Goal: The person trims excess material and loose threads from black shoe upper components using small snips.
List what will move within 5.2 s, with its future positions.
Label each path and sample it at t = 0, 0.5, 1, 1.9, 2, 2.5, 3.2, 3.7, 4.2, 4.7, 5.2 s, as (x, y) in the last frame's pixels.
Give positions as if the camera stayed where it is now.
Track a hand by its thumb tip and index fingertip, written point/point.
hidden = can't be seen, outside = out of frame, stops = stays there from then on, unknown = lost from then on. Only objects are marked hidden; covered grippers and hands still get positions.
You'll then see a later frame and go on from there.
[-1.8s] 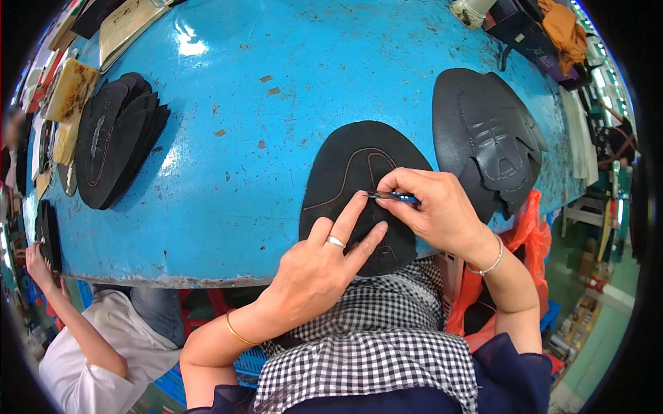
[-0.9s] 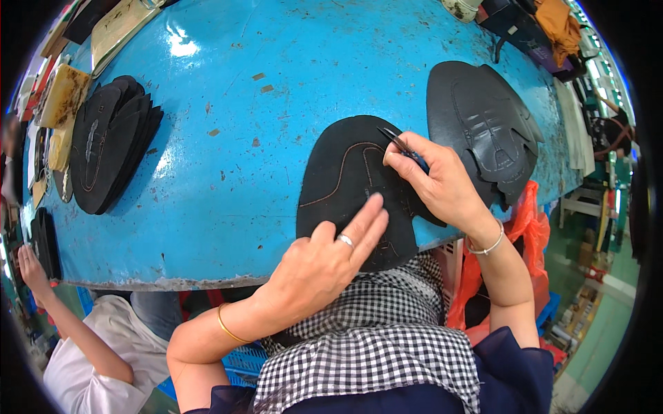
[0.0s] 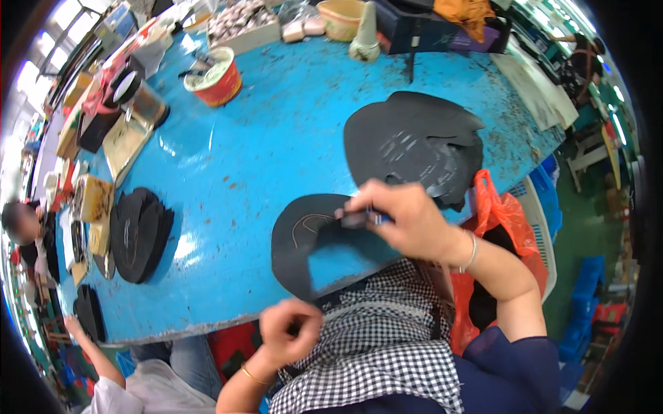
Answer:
blue thread snips: (368, 218) (442, 194) (455, 201) (384, 157) (352, 143) (318, 145) stops
black shoe upper piece: (321, 230) (397, 151) (393, 164) hidden hidden hidden hidden hidden hidden hidden hidden
stack of black shoe uppers: (414, 148) (414, 148) (419, 152) (312, 251) (302, 249) (296, 256) (310, 256) (338, 284) (338, 290) (316, 277) (209, 259)
left hand: (317, 316)/(318, 311) (386, 209)/(399, 185) (415, 144)/(421, 107) (293, 271)/(298, 241) (279, 269)/(287, 236) (286, 326)/(274, 271) (280, 314)/(274, 268) (289, 320)/(296, 269) (270, 281)/(302, 267) (288, 296)/(270, 270) (188, 273)/(169, 248)
right hand: (363, 218)/(355, 206) (441, 193)/(424, 182) (441, 203)/(427, 193) (386, 169)/(377, 146) (365, 157)/(354, 136) (381, 248)/(343, 227) (386, 260)/(367, 211) (396, 257)/(370, 217) (403, 276)/(365, 225) (357, 235)/(350, 211) (361, 102)/(358, 86)

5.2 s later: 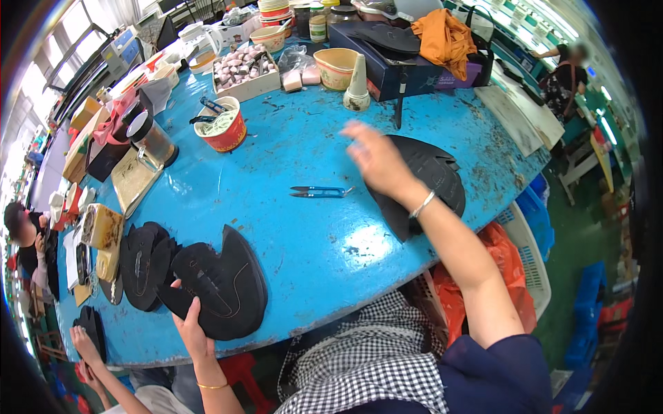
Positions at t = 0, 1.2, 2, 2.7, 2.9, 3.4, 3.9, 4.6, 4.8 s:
stack of black shoe uppers: (423, 181) (366, 245) (345, 317) (332, 305) (337, 321) (328, 311) (342, 308) (345, 313) (329, 315)
left hand: (199, 301)/(181, 278) (366, 240)/(360, 218) (298, 373)/(305, 319) (266, 353)/(296, 306) (283, 356)/(305, 308) (285, 366)/(297, 313) (303, 376)/(311, 310) (317, 344)/(322, 297) (276, 340)/(306, 295)
right hand: (357, 150)/(355, 135) (443, 272)/(424, 258) (414, 297)/(386, 261) (452, 291)/(371, 262) (415, 315)/(374, 259) (401, 298)/(409, 304) (409, 264)/(393, 255) (399, 267)/(387, 258) (421, 272)/(396, 266)

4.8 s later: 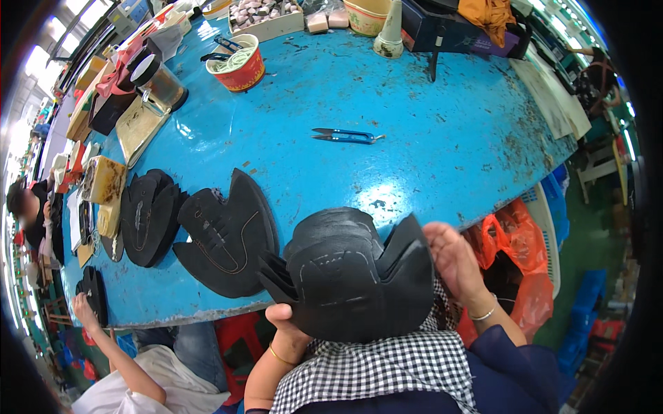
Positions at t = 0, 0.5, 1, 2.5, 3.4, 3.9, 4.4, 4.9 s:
stack of black shoe uppers: (225, 237) (225, 237) (225, 237) (204, 264) (328, 297) (348, 285) (347, 219) (332, 221)
stack of black shoe uppers: (347, 277) (358, 285) (351, 288) (329, 208) (329, 208) (329, 208) hidden hidden
left hand: (286, 303)/(321, 253) (310, 314)/(317, 260) (293, 324)/(309, 277) (180, 289)/(191, 264) (270, 353)/(274, 282) (321, 326)/(308, 276) (312, 217)/(297, 191) (242, 136)/(233, 112)
right hand: (449, 238)/(420, 228) (425, 288)/(398, 228) (417, 277)/(393, 230) (284, 272)/(270, 230) (397, 264)/(373, 221) (404, 265)/(390, 212) (379, 183)/(387, 138) (328, 267)/(312, 211)

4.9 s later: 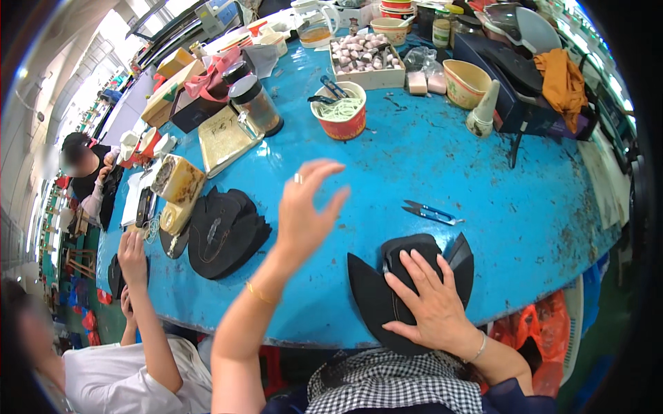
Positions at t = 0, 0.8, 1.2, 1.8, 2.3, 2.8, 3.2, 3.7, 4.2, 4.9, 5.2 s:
stack of black shoe uppers: (404, 290) (420, 293) (430, 294) (412, 287) (443, 346) (490, 372) (525, 397) (531, 398) (544, 402) hidden hidden
white rubber band: hidden (458, 238) (429, 316) (406, 290) (495, 340) (492, 407) (547, 412) (542, 406) (552, 394) hidden hidden
red plastic bag: (534, 342) (534, 342) (534, 342) (534, 342) (534, 342) (534, 342) (546, 336) (554, 349) (555, 382) (526, 357) (526, 357)
left hand: (340, 191)/(336, 165) (420, 217)/(422, 210) (400, 263)/(428, 245) (410, 266)/(391, 221) (413, 355)/(435, 315) (440, 395)/(467, 359) (520, 364)/(545, 325) (547, 319)/(541, 330) (564, 351)/(565, 348) (343, 293)/(337, 272) (187, 268)/(185, 264)
right hand: (387, 327)/(389, 277) (425, 306)/(444, 252) (403, 373)/(409, 370) (402, 321)/(393, 314) (493, 324)/(475, 322) (497, 377)/(520, 334) (542, 388)/(534, 337) (541, 366)/(548, 339) (562, 329)/(562, 319) (494, 317)/(488, 311) (404, 308)/(393, 305)

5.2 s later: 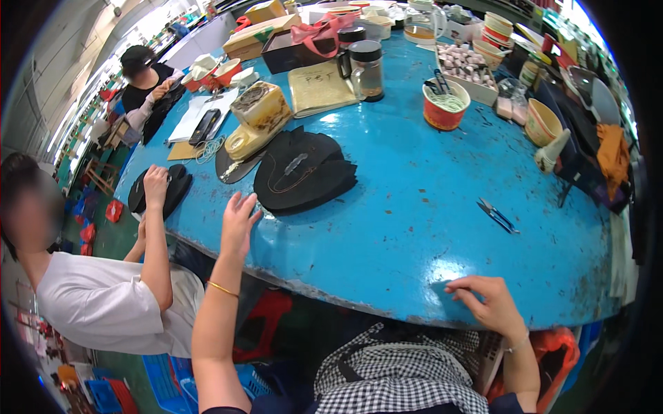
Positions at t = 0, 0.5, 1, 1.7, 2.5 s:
stack of black shoe uppers: (301, 171) (312, 172) (405, 277) (487, 281) (487, 281)
black ribbon strip: hidden hidden hidden (411, 330) (491, 340)
left hand: (250, 193)/(245, 189) (287, 182)/(287, 179) (355, 276)/(387, 227) (461, 245)/(460, 204) (468, 348)/(467, 348)
right hand: (462, 291)/(454, 285) (444, 267)/(434, 264) (466, 275)/(447, 254) (473, 343)/(476, 336) (531, 360)/(526, 364)

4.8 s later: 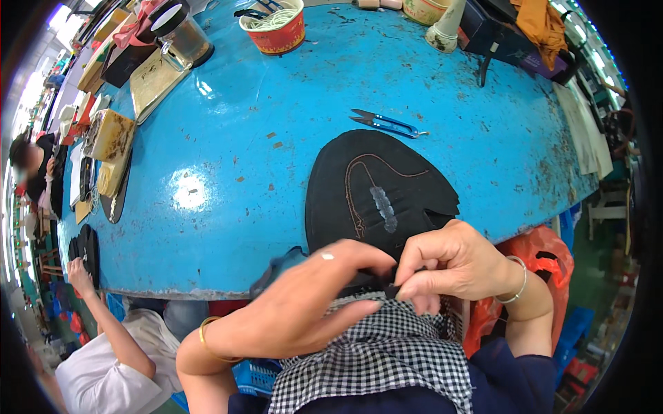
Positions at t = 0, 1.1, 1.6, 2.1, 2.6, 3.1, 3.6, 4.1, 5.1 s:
blue thread snips: (386, 123) (381, 122) (443, 116) (402, 234) (397, 208) (408, 196) (430, 163) (531, 161) (391, 183)
black ribbon strip: (383, 285) (336, 188) (372, 206) (381, 214) (368, 190) (357, 174) (347, 153) (372, 198) (360, 184)
black shoe upper piece: (376, 197) (376, 197) (376, 197) (376, 197) (376, 197) (376, 197) (376, 190) (453, 135) (453, 135)
left hand: (363, 307)/(375, 264) (356, 208)/(356, 199) (373, 221)/(372, 212) (375, 213)/(366, 197) (363, 195)/(363, 185) (358, 185)/(358, 178) (335, 154)/(337, 148) (373, 211)/(371, 204) (355, 191)/(354, 183)
right hand: (401, 289)/(399, 292) (386, 124)/(392, 109) (441, 133)/(443, 130) (427, 228)/(422, 225) (412, 206)/(414, 194) (404, 207)/(415, 190) (414, 182)/(413, 178) (525, 168)/(521, 164) (394, 191)/(402, 172)

